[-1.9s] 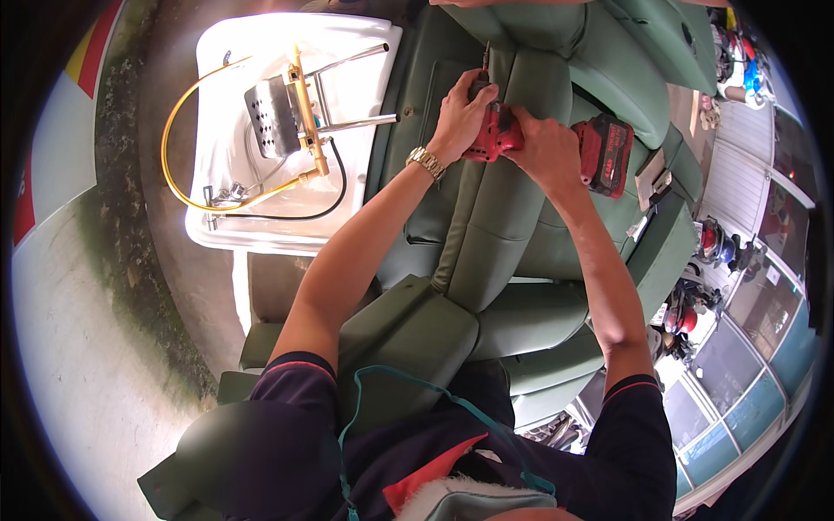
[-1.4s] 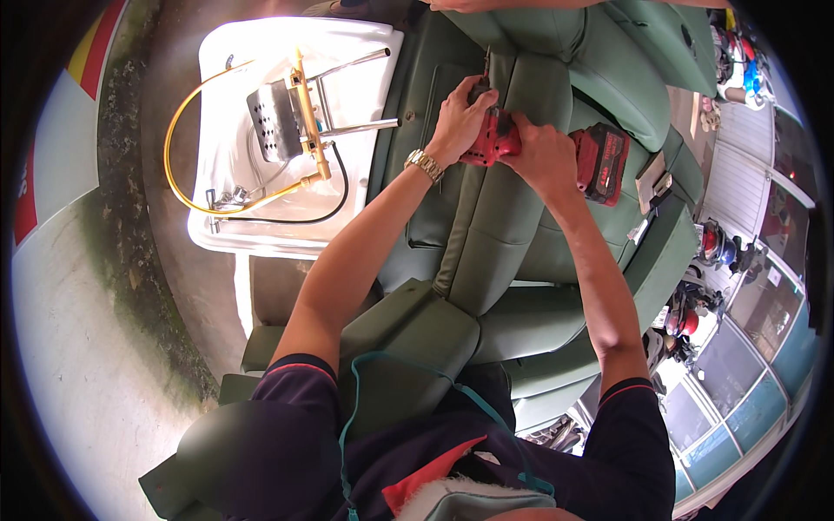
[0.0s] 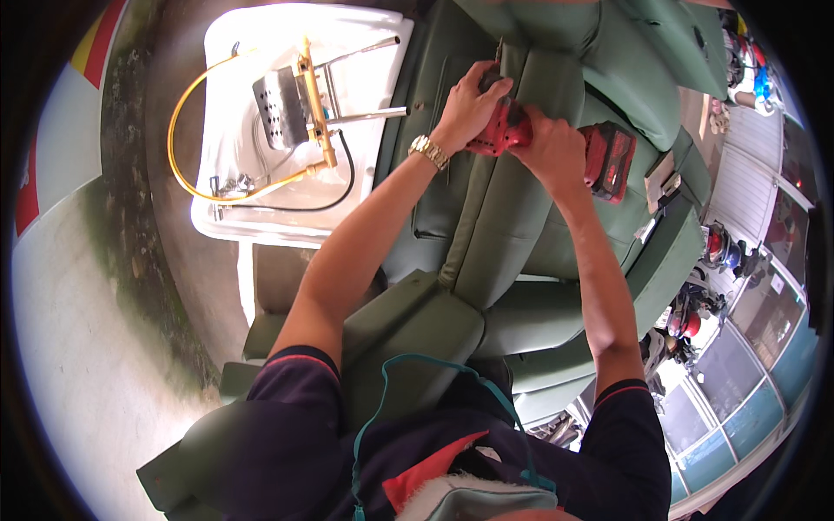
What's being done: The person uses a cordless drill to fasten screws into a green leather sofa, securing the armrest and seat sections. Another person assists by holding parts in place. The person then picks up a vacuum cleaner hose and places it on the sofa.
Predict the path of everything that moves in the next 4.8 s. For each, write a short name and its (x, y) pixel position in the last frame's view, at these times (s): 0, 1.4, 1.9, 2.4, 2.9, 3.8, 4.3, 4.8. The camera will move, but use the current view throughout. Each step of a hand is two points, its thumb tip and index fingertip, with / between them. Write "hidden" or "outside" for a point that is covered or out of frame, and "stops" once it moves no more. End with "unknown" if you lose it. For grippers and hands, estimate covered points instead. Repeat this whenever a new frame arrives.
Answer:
red cordless drill: (508, 129) (510, 127) (510, 117) (509, 113) (509, 112) (491, 104) (486, 111) (489, 252)
left hand: (511, 82)/(495, 67) (512, 106)/(477, 97) (512, 98)/(475, 89) (511, 94)/(473, 84) (510, 93)/(473, 82) (461, 83)/(464, 91) (448, 183)/(438, 179) (433, 146)/(429, 149)
right hand: (509, 141)/(525, 110) (507, 139)/(524, 117) (506, 130)/(525, 113) (505, 124)/(523, 108) (504, 124)/(522, 106) (501, 123)/(523, 103) (494, 136)/(515, 105) (491, 272)/(517, 231)

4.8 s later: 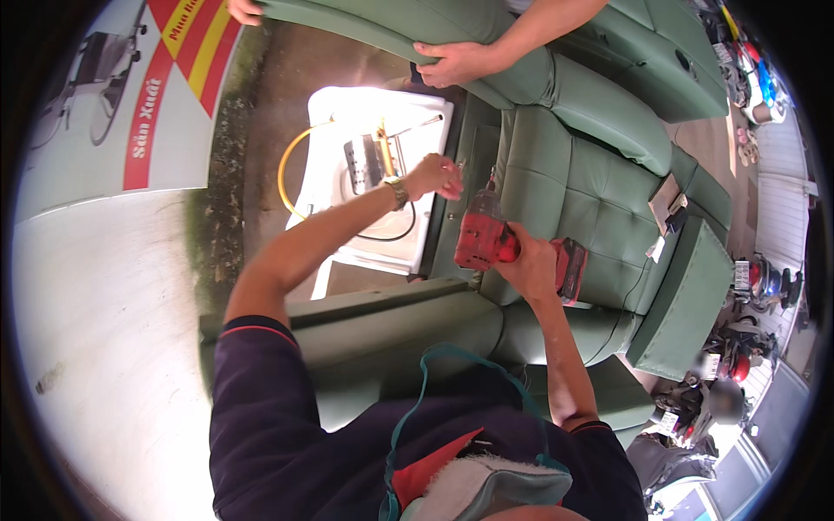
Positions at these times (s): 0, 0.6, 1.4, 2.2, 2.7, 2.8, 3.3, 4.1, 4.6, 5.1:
red cordless drill: (489, 240) (443, 278) (435, 256) (433, 218) (424, 176) (422, 171) (425, 159) (446, 141) (446, 125) (445, 120)
long metal screw: (457, 190) (428, 180) (410, 155) (417, 138) (423, 94) (423, 89) (429, 81) (439, 75) (437, 72) (435, 70)
left hand: (457, 181)/(456, 184) (413, 158)/(424, 165) (405, 147)/(414, 156) (414, 126)/(423, 135) (420, 99)/(425, 102) (419, 97)/(423, 99) (426, 86)/(428, 90) (450, 145)/(416, 120) (450, 137)/(424, 119) (450, 132)/(423, 120)
right hand: (492, 255)/(506, 223) (460, 286)/(463, 249) (461, 262)/(454, 226) (454, 224)/(453, 192) (441, 187)/(446, 154) (439, 184)/(445, 151) (439, 172)/(448, 143) (449, 158)/(457, 137) (448, 152)/(457, 136) (447, 151)/(456, 140)

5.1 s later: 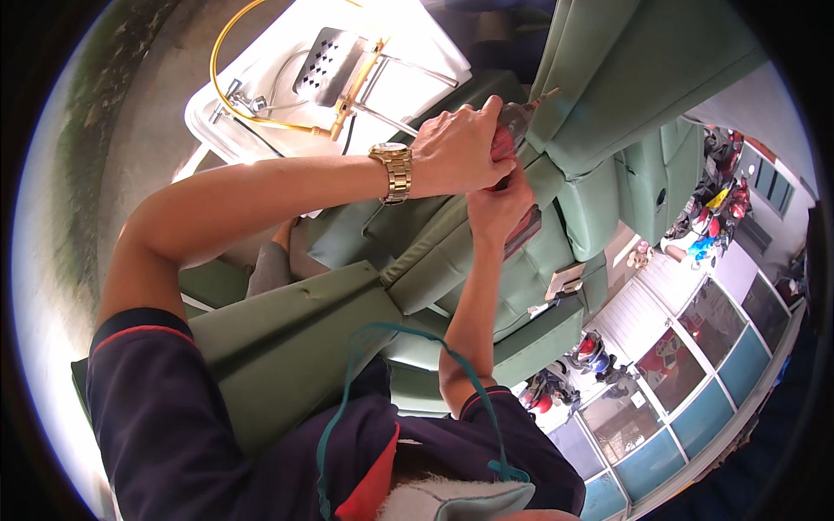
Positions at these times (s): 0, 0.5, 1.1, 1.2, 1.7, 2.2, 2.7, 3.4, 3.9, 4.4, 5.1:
red cordless drill: (506, 141) (509, 137) (510, 131) (510, 129) (511, 126) (513, 126) (512, 125) (446, 146) (423, 324) (473, 404) (436, 255)
left hand: (508, 167)/(485, 119) (511, 162)/(488, 120) (515, 154)/(495, 109) (516, 153)/(496, 107) (517, 151)/(502, 102) (522, 152)/(503, 102) (520, 151)/(504, 100) (545, 91)/(507, 43) (568, 51)/(539, 17) (463, 364)/(465, 303) (428, 290)/(371, 251)
right hand: (474, 164)/(492, 161) (473, 162)/(496, 157) (479, 153)/(500, 152) (478, 153)/(500, 152) (478, 150)/(502, 149) (481, 152)/(502, 148) (478, 150)/(503, 143) (444, 163)/(471, 148) (415, 333)/(445, 313) (442, 410)/(464, 396) (411, 301)/(407, 271)

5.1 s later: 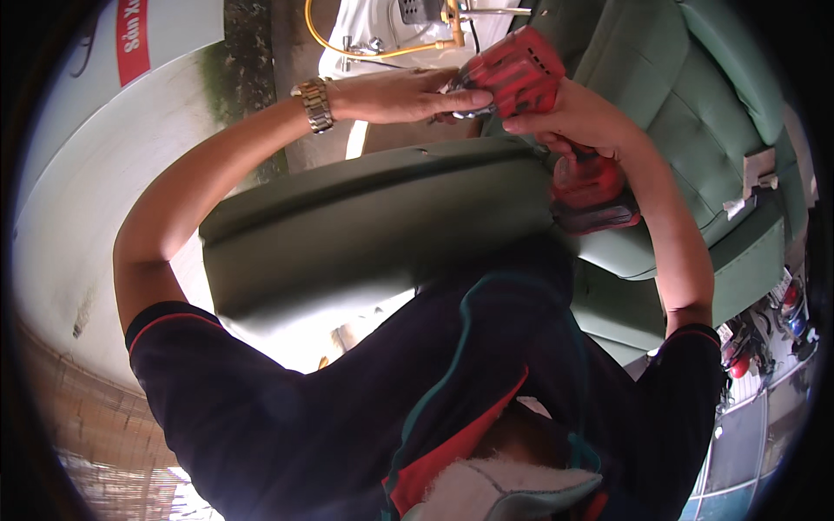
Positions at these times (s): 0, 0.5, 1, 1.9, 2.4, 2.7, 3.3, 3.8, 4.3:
red cordless drill: (521, 81) (483, 102) (460, 97) (461, 95) (462, 83) (462, 76) (468, 70) (532, 69) (557, 106)
left hand: (491, 101)/(466, 100) (454, 133)/(440, 144) (469, 67)/(467, 69) (471, 65)/(469, 68) (472, 48)/(467, 55) (474, 37)/(469, 48) (478, 37)/(476, 43) (519, 66)/(516, 73) (556, 99)/(544, 116)
right hand: (509, 134)/(511, 112) (484, 138)/(488, 131) (479, 130)/(471, 123) (479, 131)/(484, 123) (482, 119)/(487, 110) (486, 111)/(490, 100) (493, 109)/(496, 100) (529, 95)/(541, 96) (550, 133)/(574, 139)

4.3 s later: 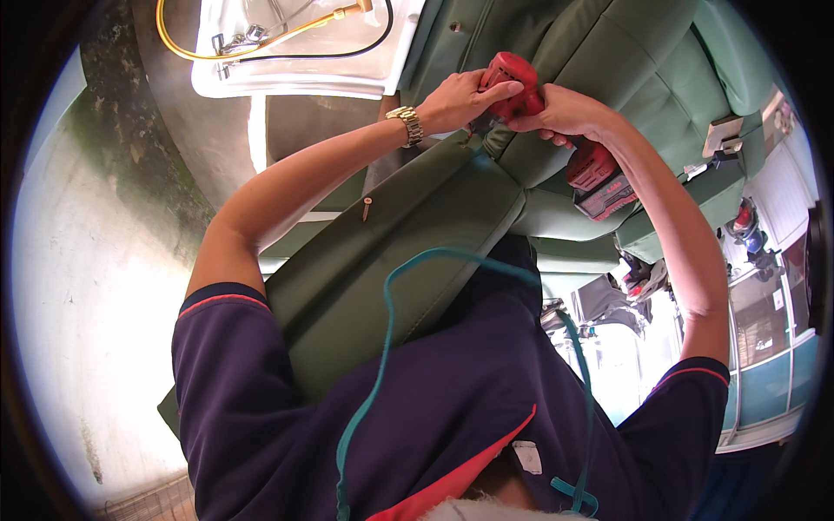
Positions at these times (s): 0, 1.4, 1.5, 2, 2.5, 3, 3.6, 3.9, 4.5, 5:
red cordless drill: (515, 91) (513, 89) (516, 87) (520, 80) (525, 73) (525, 80) (526, 89) (532, 90) (521, 77) (596, 89)
left hand: (517, 87)/(493, 97) (516, 88)/(506, 88) (517, 86)/(508, 86) (520, 79)/(510, 81) (524, 68)/(515, 71) (468, 108)/(481, 106) (453, 160)/(451, 142) (464, 156)/(473, 130) (468, 143)/(458, 141) (443, 121)/(449, 83)
right hand: (509, 128)/(538, 132) (510, 129)/(530, 133) (512, 127)/(532, 131) (517, 123)/(538, 125) (524, 114)/(542, 118) (524, 116)/(540, 121) (533, 129)/(551, 126) (533, 131)/(550, 131) (528, 115)/(545, 116) (570, 123)/(573, 108)

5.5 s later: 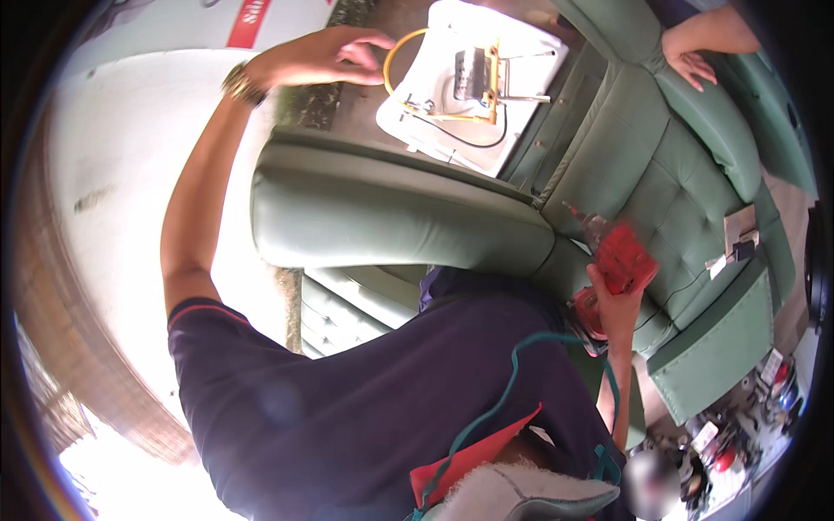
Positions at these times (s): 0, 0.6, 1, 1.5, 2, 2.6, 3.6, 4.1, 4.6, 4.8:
red cordless drill: (620, 258) (560, 168) (376, 49) (411, 55) (574, 179) (365, 50) (336, 73) (332, 69) stops
left hand: (373, 79)/(391, 48) (281, 115)/(296, 113) (280, 73)/(320, 67) (253, 88)/(286, 77) (329, 106)/(336, 93) (329, 31)/(350, 37) (316, 54)/(325, 56) (318, 61)/(326, 58) (323, 59)/(333, 56) (316, 58)/(334, 55)
right hand: (592, 267)/(622, 248) (519, 202)/(531, 197) (362, 92)/(375, 92) (387, 97)/(399, 100) (533, 206)/(533, 202) (344, 80)/(367, 81) (348, 89)/(359, 75) (341, 89)/(347, 69) (350, 89)/(362, 72) (350, 87)/(360, 72)

